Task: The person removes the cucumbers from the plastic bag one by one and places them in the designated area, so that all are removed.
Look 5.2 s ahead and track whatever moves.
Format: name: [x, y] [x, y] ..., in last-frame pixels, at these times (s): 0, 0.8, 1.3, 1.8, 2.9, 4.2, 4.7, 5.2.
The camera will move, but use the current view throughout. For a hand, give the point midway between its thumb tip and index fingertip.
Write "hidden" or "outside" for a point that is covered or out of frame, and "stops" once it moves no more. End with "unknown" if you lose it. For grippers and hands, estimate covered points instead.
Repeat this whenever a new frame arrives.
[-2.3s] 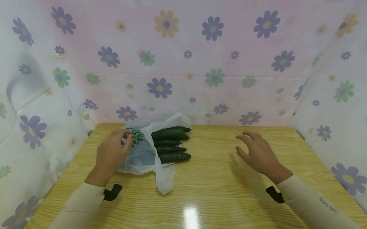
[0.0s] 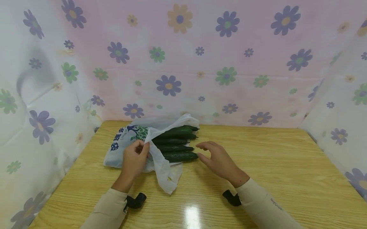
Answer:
right hand: [199, 151] [190, 149] [190, 152] [190, 157] [189, 161] [188, 157] [184, 159] [184, 158]

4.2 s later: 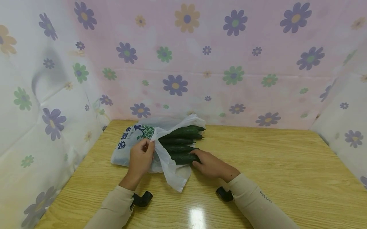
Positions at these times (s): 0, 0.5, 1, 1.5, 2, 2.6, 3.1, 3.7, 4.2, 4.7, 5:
long dark green cucumber: [179, 158] [178, 158] [178, 156] [178, 154] [178, 153] [178, 152] [182, 150] [186, 150] [192, 149] [199, 147] [204, 147]
right hand: [194, 157] [190, 159] [190, 157] [191, 155] [193, 153] [200, 151] [206, 149] [214, 148] [222, 148] [232, 147] [236, 146]

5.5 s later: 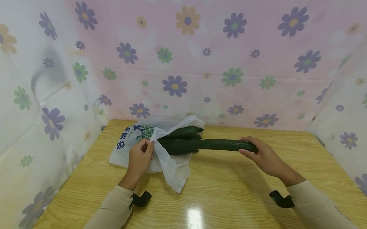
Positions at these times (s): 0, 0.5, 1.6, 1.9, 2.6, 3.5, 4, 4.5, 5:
long dark green cucumber: [210, 144] [220, 142] [237, 142] [244, 143] [253, 143] [259, 142] [257, 142] [256, 143] [253, 144]
right hand: [243, 145] [253, 145] [275, 145] [279, 146] [289, 147] [293, 146] [290, 147] [288, 148] [283, 151]

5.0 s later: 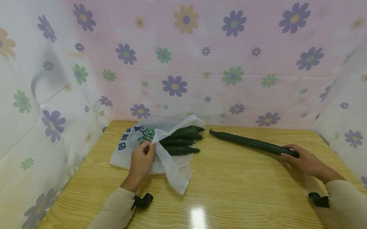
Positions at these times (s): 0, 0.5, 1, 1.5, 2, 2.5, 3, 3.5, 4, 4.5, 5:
right hand: [286, 151] [286, 150] [286, 151] [286, 151] [285, 152] [283, 149] [274, 146] [263, 145] [251, 146] [236, 148] [227, 148]

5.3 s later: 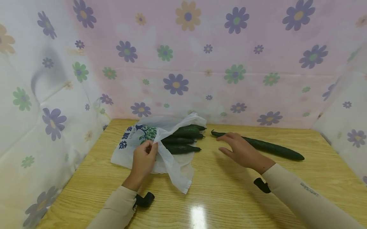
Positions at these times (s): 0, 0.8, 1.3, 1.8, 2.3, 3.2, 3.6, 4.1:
long dark green cucumber: [178, 132] [178, 132] [178, 132] [177, 132] [177, 132] [175, 136] [173, 138] [171, 138]
right hand: [222, 146] [206, 135] [199, 134] [197, 132] [196, 131] [195, 137] [191, 139] [185, 140]

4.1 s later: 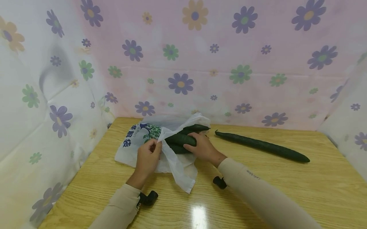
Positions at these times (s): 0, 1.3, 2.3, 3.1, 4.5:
long dark green cucumber: [175, 138] [176, 139] [186, 139] [198, 139] [222, 139]
right hand: [189, 140] [192, 142] [209, 143] [221, 145] [249, 146]

